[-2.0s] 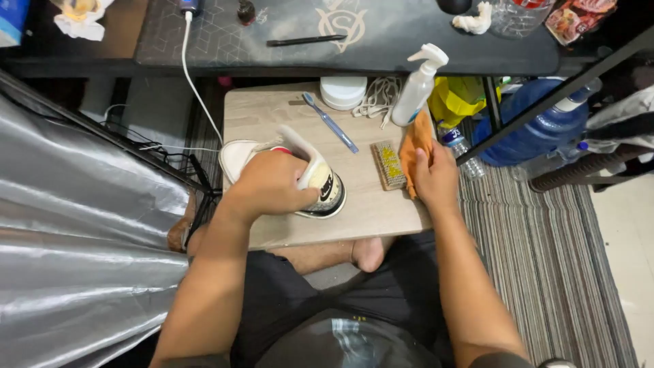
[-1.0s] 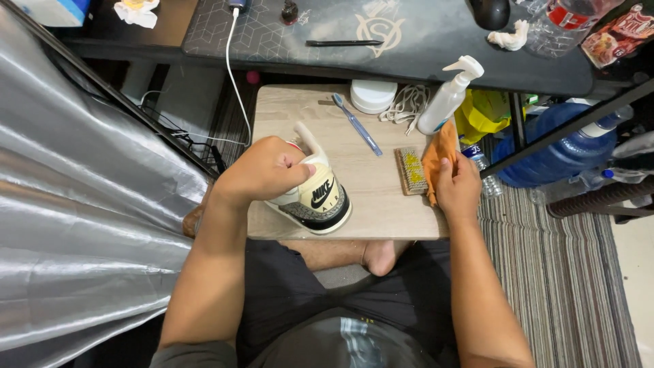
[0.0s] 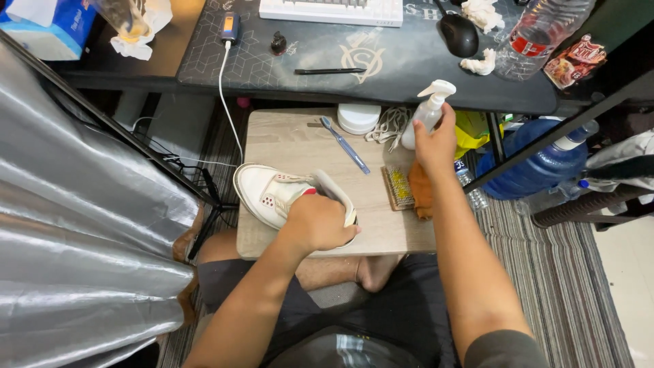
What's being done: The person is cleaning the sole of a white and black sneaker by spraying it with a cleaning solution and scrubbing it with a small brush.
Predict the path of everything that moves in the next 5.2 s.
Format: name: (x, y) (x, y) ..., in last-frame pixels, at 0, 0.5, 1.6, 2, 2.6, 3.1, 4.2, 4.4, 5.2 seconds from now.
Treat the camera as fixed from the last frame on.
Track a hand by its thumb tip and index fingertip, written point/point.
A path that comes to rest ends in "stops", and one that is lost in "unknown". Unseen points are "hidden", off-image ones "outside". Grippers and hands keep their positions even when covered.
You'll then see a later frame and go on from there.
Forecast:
white and black sneaker: (289, 203) (289, 203) (310, 222) (308, 221) (306, 223) (306, 224) (284, 198) (285, 198) (290, 200)
spray bottle with blue label: (425, 119) (430, 206) (405, 297) (400, 289) (389, 281) (395, 274) (431, 124) stops
left hand: (354, 231)/(334, 226) (353, 233)/(332, 225) (354, 213)/(336, 207) (353, 199)/(336, 202) (346, 197)/(330, 201) (341, 198)/(326, 203) (294, 157)/(278, 186) (295, 156)/(278, 185) (307, 165)/(296, 192)
right hand: (416, 121)/(445, 104) (441, 182)/(436, 157) (390, 265)/(371, 245) (381, 253)/(361, 239) (368, 243)/(352, 236) (378, 235)/(361, 227) (433, 113)/(468, 98) (421, 113)/(453, 105) (387, 208)/(415, 192)

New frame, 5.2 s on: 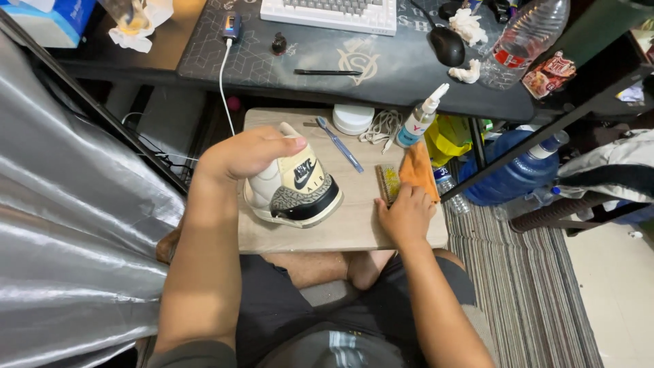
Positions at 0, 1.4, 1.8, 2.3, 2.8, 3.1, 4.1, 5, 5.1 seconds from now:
white and black sneaker: (292, 184) (316, 201) (311, 198) (308, 200) (310, 196) (310, 195) stops
wooden scrub brush: (388, 183) (398, 203) (396, 188) (396, 189) (397, 203) (392, 203) (384, 210) (374, 225) (383, 214)
left hand: (310, 150)/(297, 177) (366, 180)/(345, 185) (387, 195)/(364, 212) (385, 190)/(364, 208) (387, 187)/(364, 202) stops
right hand: (378, 203)/(405, 188) (396, 202)/(403, 183) (391, 193)/(395, 174) (386, 197)/(397, 175) (356, 231)/(395, 184) (365, 254)/(392, 185) (344, 255)/(401, 187) (331, 260)/(393, 201) (338, 258)/(397, 194)

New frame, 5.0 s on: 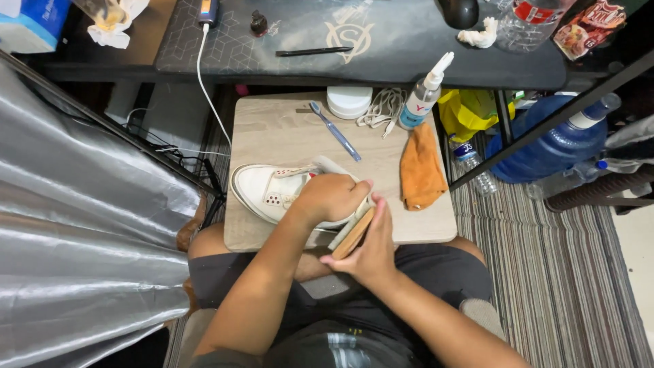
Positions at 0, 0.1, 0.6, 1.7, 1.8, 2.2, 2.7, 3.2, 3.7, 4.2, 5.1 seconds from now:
white and black sneaker: (296, 194) (296, 194) (299, 195) (298, 187) (297, 187) (298, 185) (294, 194) (288, 204) (286, 199) stops
wooden scrub brush: (353, 231) (361, 219) (350, 238) (356, 237) (363, 229) (357, 239) (368, 231) (372, 198) (372, 215) (366, 216) (368, 171)
left hand: (372, 186)/(350, 202) (371, 188)/(351, 201) (370, 197)/(350, 206) (361, 207)/(346, 217) (359, 208)/(344, 220) (359, 207)/(343, 220) (365, 201)/(351, 218) (367, 198)/(355, 214) (358, 185)/(352, 204) (354, 182)/(353, 199) (359, 179)/(355, 197)
right hand: (322, 261)/(387, 197) (329, 259)/(392, 189) (318, 273)/(383, 205) (327, 276)/(381, 200) (337, 272)/(382, 188) (329, 276)/(382, 200) (349, 258)/(387, 204) (372, 209)/(382, 173) (373, 231)/(382, 191) (369, 231)/(378, 191) (371, 186)/(383, 153)

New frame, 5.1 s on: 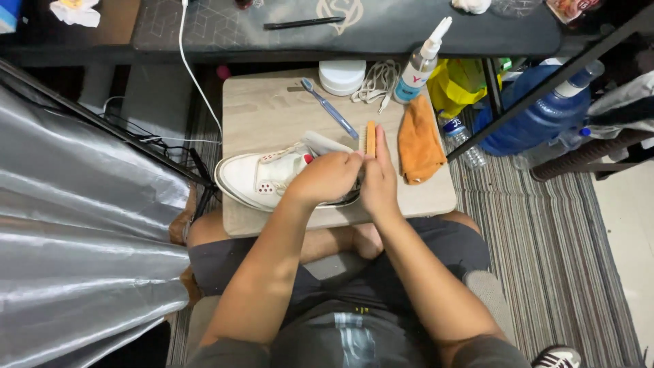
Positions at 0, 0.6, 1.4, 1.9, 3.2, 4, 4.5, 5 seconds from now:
wooden scrub brush: (368, 146) (369, 147) (359, 192) (364, 183) (368, 174) (360, 152) (357, 153) (367, 178)
left hand: (363, 152)/(357, 172) (363, 151)/(357, 171) (366, 154)/(355, 177) (364, 148)/(355, 175) (365, 158)/(357, 185) (363, 158)/(348, 183) (362, 162)/(348, 184) (358, 176)/(344, 183)
right hand: (371, 160)/(382, 127) (369, 160)/(383, 127) (345, 205)/(379, 177) (353, 195)/(382, 165) (358, 186)/(384, 154) (366, 164)/(360, 135) (364, 164)/(351, 139) (367, 192)/(371, 158)

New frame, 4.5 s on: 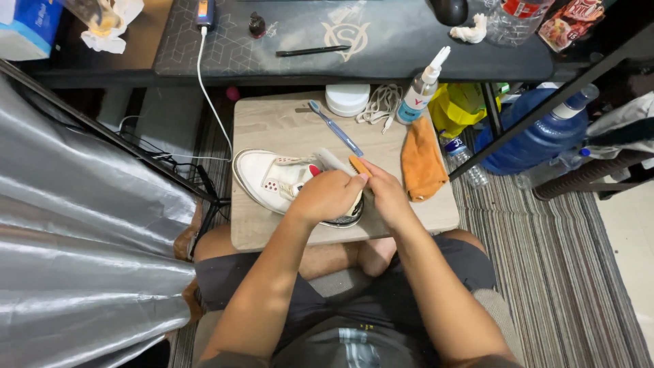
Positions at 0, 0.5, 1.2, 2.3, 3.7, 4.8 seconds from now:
wooden scrub brush: (361, 171) (370, 195) (369, 186) (364, 211) (362, 201) (369, 189)
left hand: (366, 179)/(352, 200) (362, 192)/(348, 199) (363, 193)/(349, 198) (363, 191)/(349, 199) (361, 187)/(351, 198) (360, 186)/(349, 198)
right hand: (367, 181)/(355, 157) (371, 208)/(374, 176) (370, 199)/(372, 168) (353, 224)/(385, 195) (368, 194)/(392, 163) (364, 201)/(384, 165)

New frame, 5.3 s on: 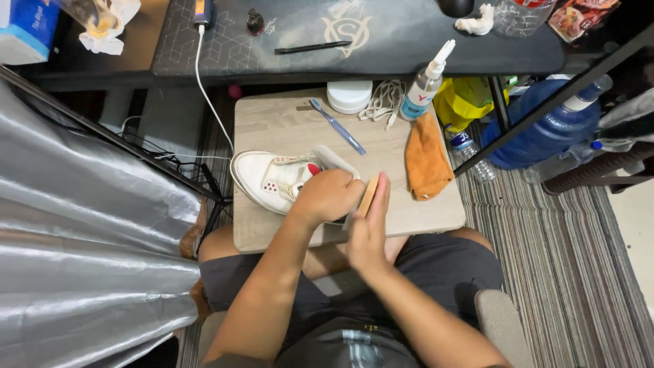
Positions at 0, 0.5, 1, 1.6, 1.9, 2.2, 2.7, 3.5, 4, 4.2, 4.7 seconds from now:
wooden scrub brush: (365, 200) (361, 210) (364, 199) (370, 192) (372, 182) (371, 189) (371, 167) (367, 198) (366, 209) (367, 192) (367, 188)
right hand: (359, 216)/(384, 177) (350, 223)/(383, 188) (358, 214)/(385, 177) (363, 203)/(388, 169) (366, 193)/(387, 158) (365, 200)/(390, 168) (372, 179)/(383, 146) (362, 219)/(381, 166) (359, 227)/(379, 181) (363, 209)/(380, 165) (363, 203)/(379, 164)

